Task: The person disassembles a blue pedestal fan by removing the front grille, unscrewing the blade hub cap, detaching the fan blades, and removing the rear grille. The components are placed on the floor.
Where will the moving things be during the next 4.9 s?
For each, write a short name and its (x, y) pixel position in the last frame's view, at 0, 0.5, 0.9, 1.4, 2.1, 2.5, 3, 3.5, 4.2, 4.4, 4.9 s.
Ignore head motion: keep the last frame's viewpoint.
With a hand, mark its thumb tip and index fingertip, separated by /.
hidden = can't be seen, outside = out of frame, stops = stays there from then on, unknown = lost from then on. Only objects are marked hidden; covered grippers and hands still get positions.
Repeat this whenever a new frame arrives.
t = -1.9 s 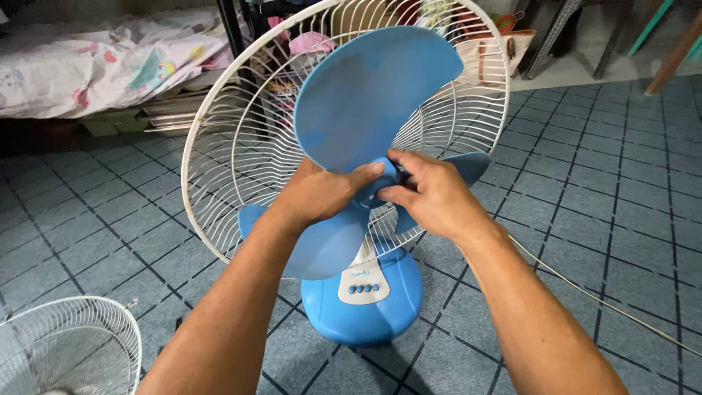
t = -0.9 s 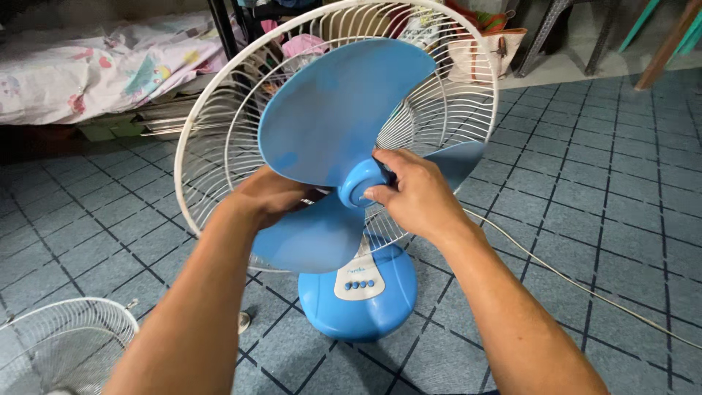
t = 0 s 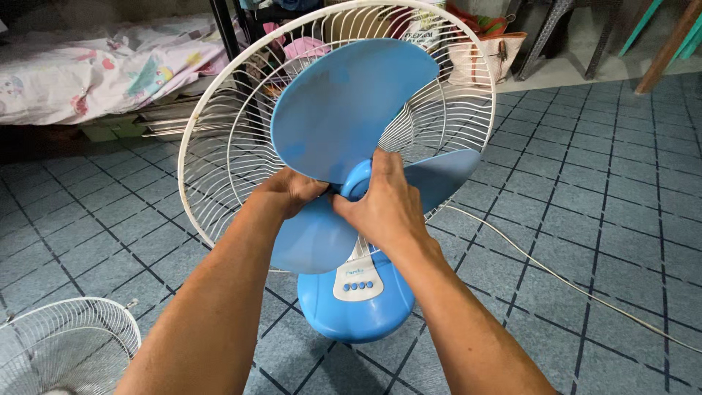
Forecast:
left hand: (336, 175)/(342, 168) (342, 169)/(345, 160) (342, 175)/(348, 157) (350, 147)/(353, 129) (360, 141)/(364, 129) (337, 182)/(343, 173) (335, 155)/(335, 143) (324, 155)/(328, 147) (334, 160)/(340, 153) (345, 153)/(351, 147) (340, 144)/(346, 137)
right hand: (338, 200)/(376, 147) (336, 200)/(375, 148) (333, 200)/(373, 146) (330, 198)/(373, 149) (336, 200)/(372, 160) (336, 201)/(362, 147) (339, 207)/(372, 160) (360, 205)/(362, 161) (361, 197)/(367, 148) (324, 198)/(370, 151) (327, 200)/(366, 163)

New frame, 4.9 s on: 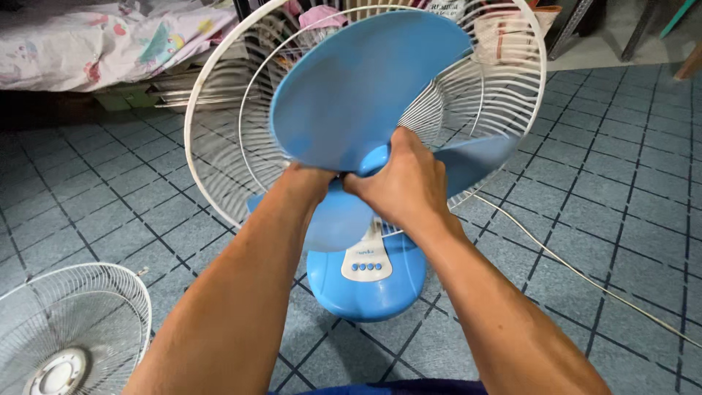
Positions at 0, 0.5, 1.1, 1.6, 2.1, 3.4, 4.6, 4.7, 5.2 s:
blue three-blade fan propeller: (375, 165) (386, 163) (393, 162) (397, 165) (405, 179) (370, 227) (88, 295) (46, 310) outside
blue and white fan body with rear grille: (364, 145) (369, 143) (368, 143) (370, 142) (356, 114) (375, 136) stops
left hand: (360, 123)/(366, 116) (322, 165)/(319, 165) (343, 158)/(353, 136) (363, 152)/(368, 135) (346, 103)/(372, 65) (348, 228)/(336, 232) (114, 286)/(135, 287) (72, 302)/(98, 304) outside
right hand: (346, 181)/(389, 144) (366, 182)/(393, 151) (345, 183)/(396, 141) (354, 181)/(405, 144) (358, 203)/(404, 169) (347, 236)/(390, 197) (176, 305)/(180, 256) (143, 319)/(143, 271) outside/(61, 352)

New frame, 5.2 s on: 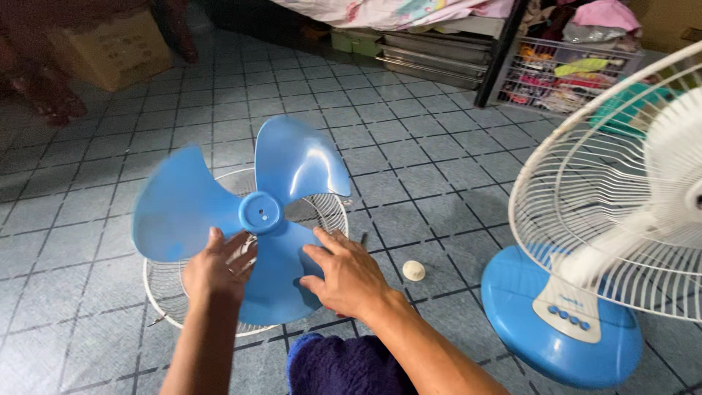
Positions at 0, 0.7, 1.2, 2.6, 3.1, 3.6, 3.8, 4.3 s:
blue three-blade fan propeller: (260, 214) (247, 232) (242, 242) (353, 218) stops
left hand: (212, 230)/(230, 232) (218, 259)/(233, 257) (216, 274)/(239, 275) (457, 234)/(451, 237) (611, 248)/(589, 243) (648, 280)/(610, 261) (645, 290)/(602, 263) (630, 302)/(587, 271)
right hand: (303, 282)/(308, 245) (286, 287)/(292, 258) (294, 293)/(295, 267) (471, 308)/(478, 269) (611, 336)/(626, 293) (654, 353)/(679, 311) (656, 363)/(678, 320) (648, 354)/(660, 323)

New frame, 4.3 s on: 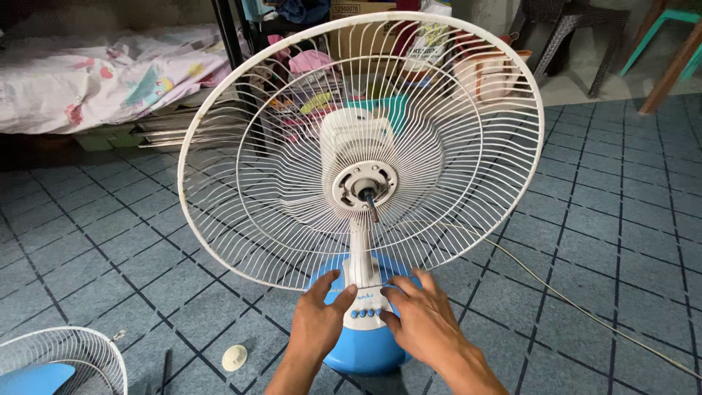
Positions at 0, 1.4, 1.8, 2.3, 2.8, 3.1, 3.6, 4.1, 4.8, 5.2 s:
left hand: (353, 288)/(333, 275) (356, 296)/(337, 279) (354, 297)/(338, 281) (353, 293)/(337, 282) (348, 275)/(340, 271) (335, 199)/(359, 219) (344, 187)/(369, 202) (344, 190)/(368, 203) (336, 199)/(347, 209) (340, 193)/(357, 209)
right hand: (384, 316)/(384, 288) (445, 264)/(438, 264) (450, 262)/(434, 271) (456, 273)/(435, 282) (450, 269)/(439, 275) (446, 267)/(437, 274) (435, 267)/(439, 281) (384, 240)/(397, 223) (370, 207)/(378, 189) (355, 219)/(368, 193)

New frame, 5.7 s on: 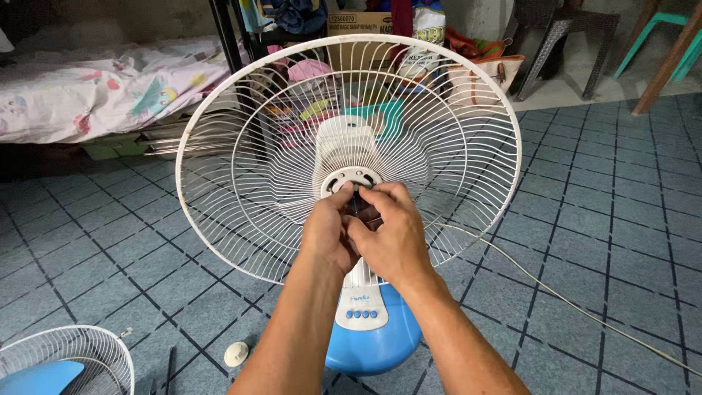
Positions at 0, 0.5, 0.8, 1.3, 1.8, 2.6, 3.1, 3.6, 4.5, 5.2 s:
left hand: (347, 185)/(363, 189) (353, 186)/(359, 190) (344, 194)/(363, 202) (361, 209)/(373, 217) (356, 210)/(373, 223) (337, 210)/(342, 226) (340, 209)/(346, 224) (341, 211)/(360, 224) (348, 208)/(355, 222) (341, 207)/(357, 224)
right hand: (351, 219)/(364, 188) (356, 222)/(364, 188) (361, 229)/(369, 200) (371, 236)/(368, 214) (376, 211)/(364, 214) (382, 208)/(372, 206) (384, 208)/(375, 203) (384, 211)/(376, 204) (376, 216)/(366, 211) (360, 203)/(350, 214)

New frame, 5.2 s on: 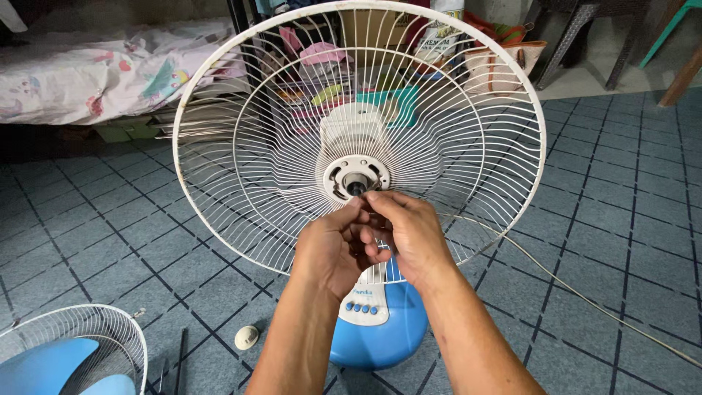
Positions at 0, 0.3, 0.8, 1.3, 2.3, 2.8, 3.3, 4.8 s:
left hand: (352, 198)/(369, 216) (351, 199)/(369, 217) (355, 197)/(367, 215) (344, 201)/(369, 216) (339, 202)/(359, 194) (334, 207)/(343, 194) (329, 214)/(333, 199) (339, 213)/(345, 195)
right hand: (372, 194)/(361, 205) (370, 195)/(364, 211) (371, 198)/(362, 208) (353, 193)/(355, 209) (361, 195)/(363, 210) (370, 193)/(381, 193) (374, 193)/(379, 191) (354, 198)/(364, 200)

